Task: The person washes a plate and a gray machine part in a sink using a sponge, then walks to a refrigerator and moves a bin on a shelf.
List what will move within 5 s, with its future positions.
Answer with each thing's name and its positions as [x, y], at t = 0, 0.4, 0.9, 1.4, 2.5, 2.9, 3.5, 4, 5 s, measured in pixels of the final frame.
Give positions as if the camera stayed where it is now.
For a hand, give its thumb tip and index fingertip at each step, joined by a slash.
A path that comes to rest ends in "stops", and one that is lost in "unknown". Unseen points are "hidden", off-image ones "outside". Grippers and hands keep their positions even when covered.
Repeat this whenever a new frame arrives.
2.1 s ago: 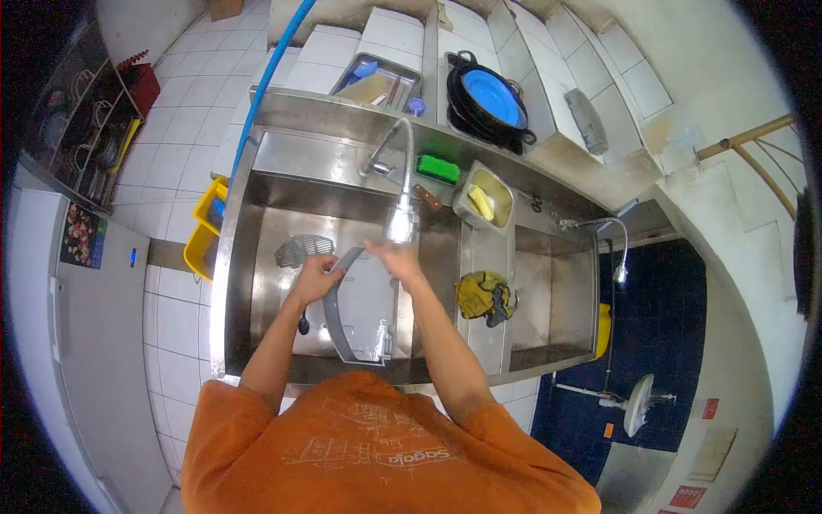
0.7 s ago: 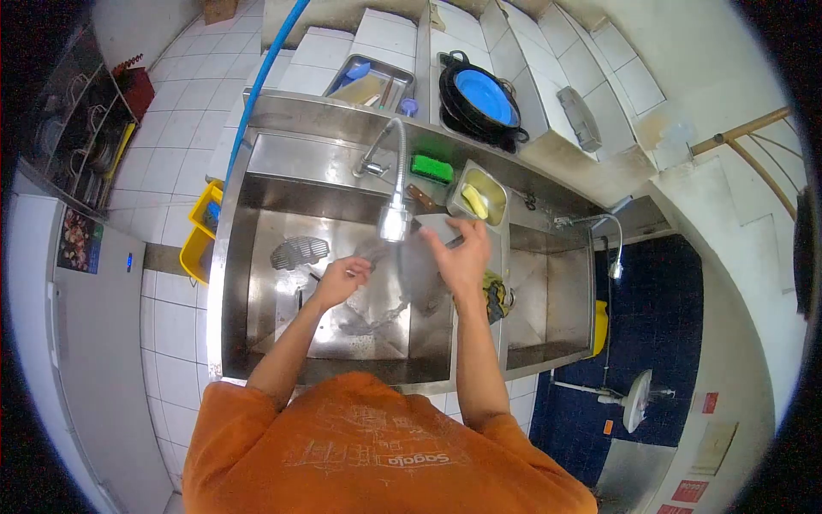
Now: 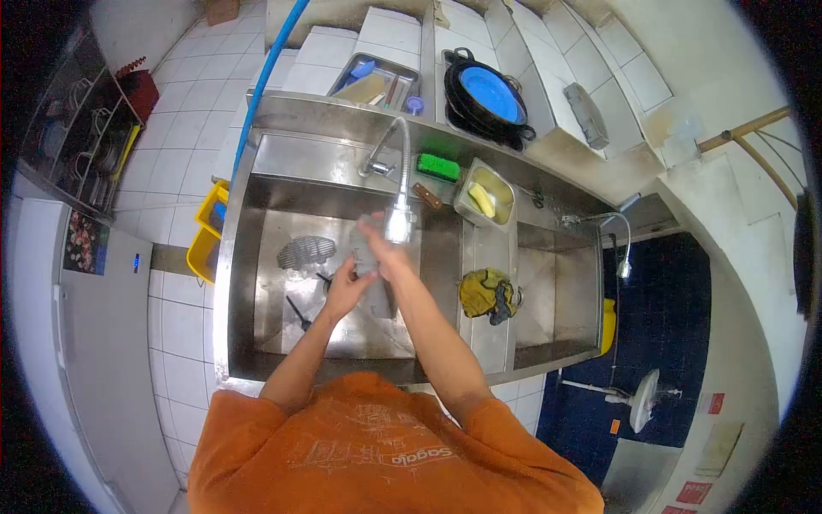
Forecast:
gray plastic drip tray: [374, 266] [367, 267] [371, 259] [388, 264] [364, 265] [356, 254] [418, 274] [569, 262] [571, 339]
left hand: [377, 278]/[365, 255] [349, 264]/[349, 241] [352, 264]/[352, 253] [357, 263]/[355, 253] [330, 273]/[344, 277] [363, 258]/[354, 246] [371, 259]/[373, 261] [347, 303]/[344, 293] [432, 311]/[430, 284]
right hand: [359, 227]/[372, 219] [395, 234]/[403, 216] [381, 264]/[393, 233] [407, 283]/[428, 261] [382, 247]/[377, 249] [362, 244]/[362, 245] [431, 282]/[447, 259] [566, 289]/[596, 263] [574, 330]/[581, 300]

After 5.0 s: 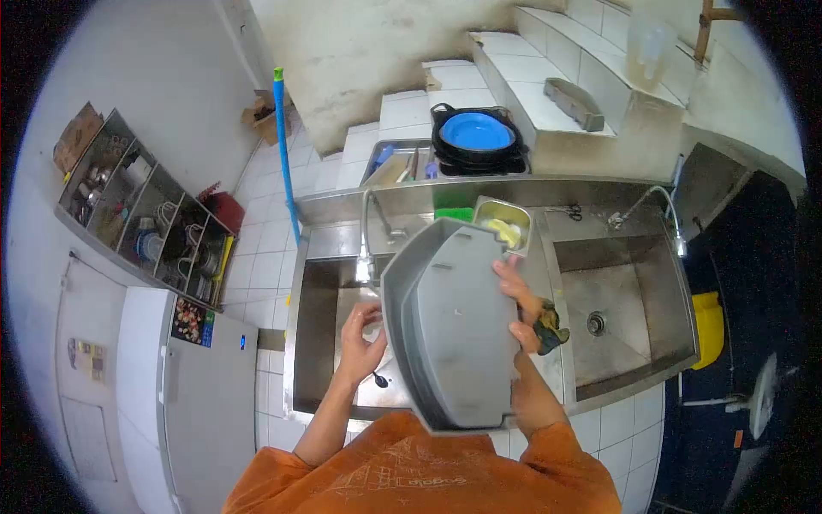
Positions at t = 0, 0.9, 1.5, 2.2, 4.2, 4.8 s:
gray plastic drip tray: [450, 326] [504, 243] [580, 86] [589, 95] stops
larger gray slotted grate: [377, 319] [377, 319] [377, 319] [377, 319] hidden [429, 329]
yellow sponge: [503, 231] [503, 231] [503, 231] [503, 231] [437, 282] [434, 282]
left hand: [387, 329]/[380, 306] [482, 271]/[449, 240] [435, 326]/[422, 300] [402, 348]/[396, 337] [386, 300]/[398, 297] [408, 313]/[418, 310]
right hand: [502, 325]/[498, 288] [502, 299]/[513, 280] [572, 96]/[578, 82] [501, 257]/[503, 258] [448, 282]/[449, 278] [416, 289]/[424, 291]

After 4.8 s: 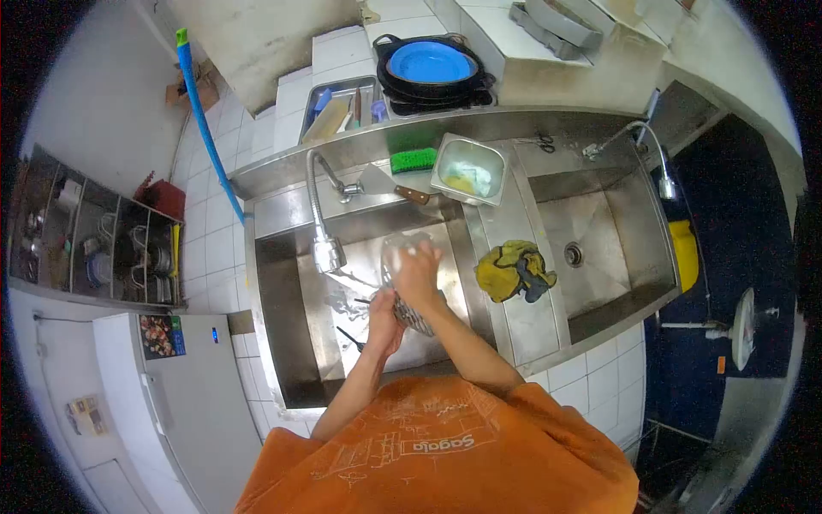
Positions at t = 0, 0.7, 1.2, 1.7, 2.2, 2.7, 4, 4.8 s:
larger gray slotted grate: [408, 296] [404, 297] [411, 308] [376, 249] [398, 288] [400, 302] [376, 282] [367, 302]
yellow sponge: [411, 251] [409, 266] [397, 248] [378, 290] [419, 276] [403, 252] [425, 263] [474, 168]
left hand: [385, 288]/[395, 282] [388, 291]/[394, 284] [398, 294]/[403, 279] [358, 276]/[384, 262] [398, 275]/[401, 263] [385, 288]/[418, 292] [386, 302]/[385, 287] [362, 295]/[368, 297]
right hand: [390, 262]/[399, 260] [406, 272]/[417, 265] [395, 248]/[398, 246] [378, 296]/[377, 284] [420, 287]/[426, 268] [404, 253]/[414, 241] [421, 270]/[421, 261] [465, 173]/[484, 170]

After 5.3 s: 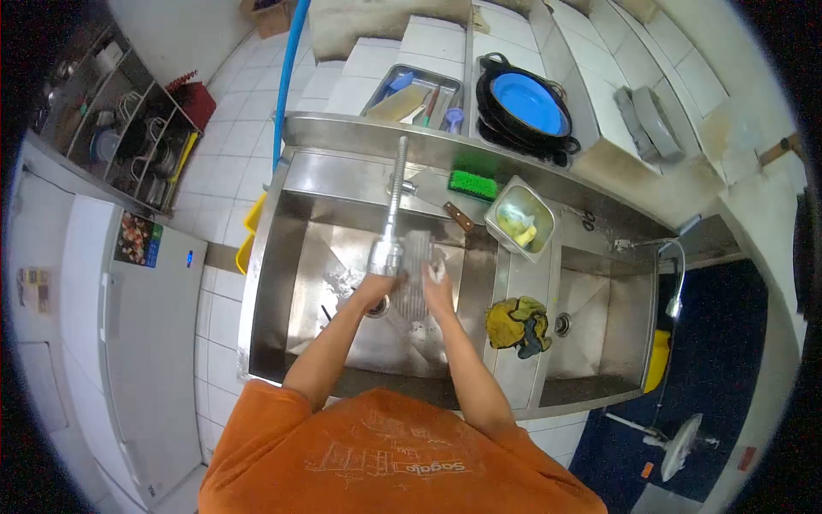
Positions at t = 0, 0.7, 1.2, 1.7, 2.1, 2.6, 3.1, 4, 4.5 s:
larger gray slotted grate: [414, 276] [369, 262] [392, 266] [398, 274] [384, 288] [390, 302] [374, 288] [374, 278] [395, 283]
left hand: [403, 275]/[401, 265] [351, 241]/[374, 239] [382, 246]/[396, 248] [403, 258]/[397, 239] [364, 253]/[386, 253] [375, 258]/[408, 264] [365, 247]/[396, 253] [371, 248]/[375, 247] [398, 252]/[400, 240]
right hand: [421, 265]/[429, 259] [367, 283]/[370, 258] [409, 289]/[409, 287] [396, 266]/[400, 260] [372, 264]/[382, 251] [387, 279]/[390, 265] [371, 292]/[375, 264] [368, 258]/[375, 245] [399, 278]/[405, 267]

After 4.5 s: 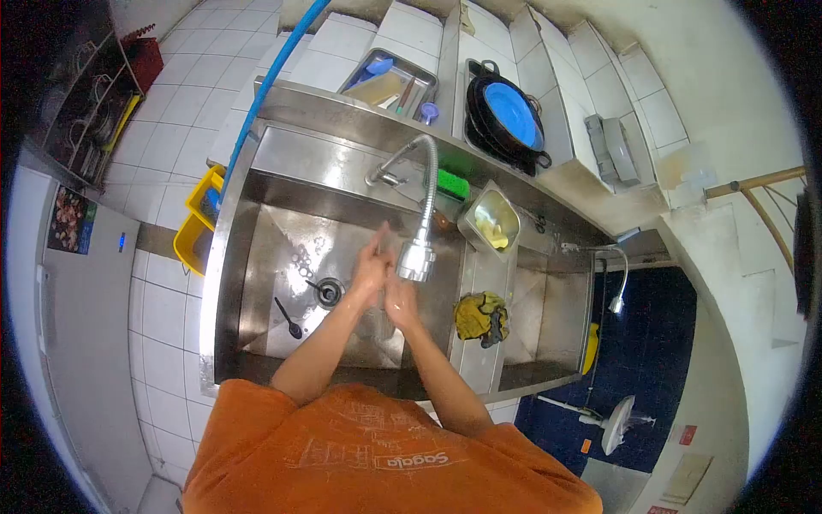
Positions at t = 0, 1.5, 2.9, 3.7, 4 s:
larger gray slotted grate: [384, 280] [375, 276] [363, 264] [357, 272] [382, 278]
left hand: [394, 250]/[391, 237] [365, 249]/[374, 249] [357, 238]/[361, 240] [350, 248]/[364, 251] [377, 249]/[380, 248]
right hand: [387, 275]/[389, 263] [378, 262]/[382, 240] [380, 226]/[357, 231] [358, 250]/[355, 247] [387, 255]/[382, 249]

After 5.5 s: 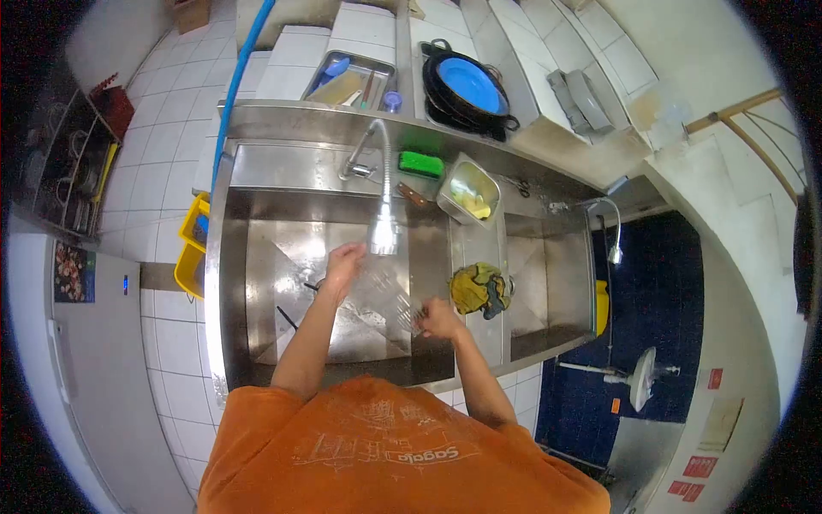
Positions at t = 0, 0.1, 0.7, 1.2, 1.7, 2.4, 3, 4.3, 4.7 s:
larger gray slotted grate: [393, 298] [396, 307] [413, 351] [523, 259] [607, 107] hidden hidden hidden hidden
smaller gray slotted grate: hidden hidden [367, 254] [367, 254] [367, 254] [370, 251] [334, 282] [339, 260] [345, 287]
left hand: [358, 248]/[361, 248] [364, 255]/[365, 255] [320, 309]/[314, 296] [334, 326]/[325, 315] [326, 342]/[313, 339] [326, 338]/[314, 328] [314, 336]/[303, 330] [340, 250]/[352, 249] [366, 269]/[354, 265]
right hand: [415, 321]/[424, 316] [418, 338]/[426, 333] [435, 373]/[437, 368] [530, 280]/[530, 281] [622, 123]/[625, 120] [376, 260]/[379, 252] [355, 271]/[356, 266] [349, 256]/[355, 237] [360, 270]/[355, 255]

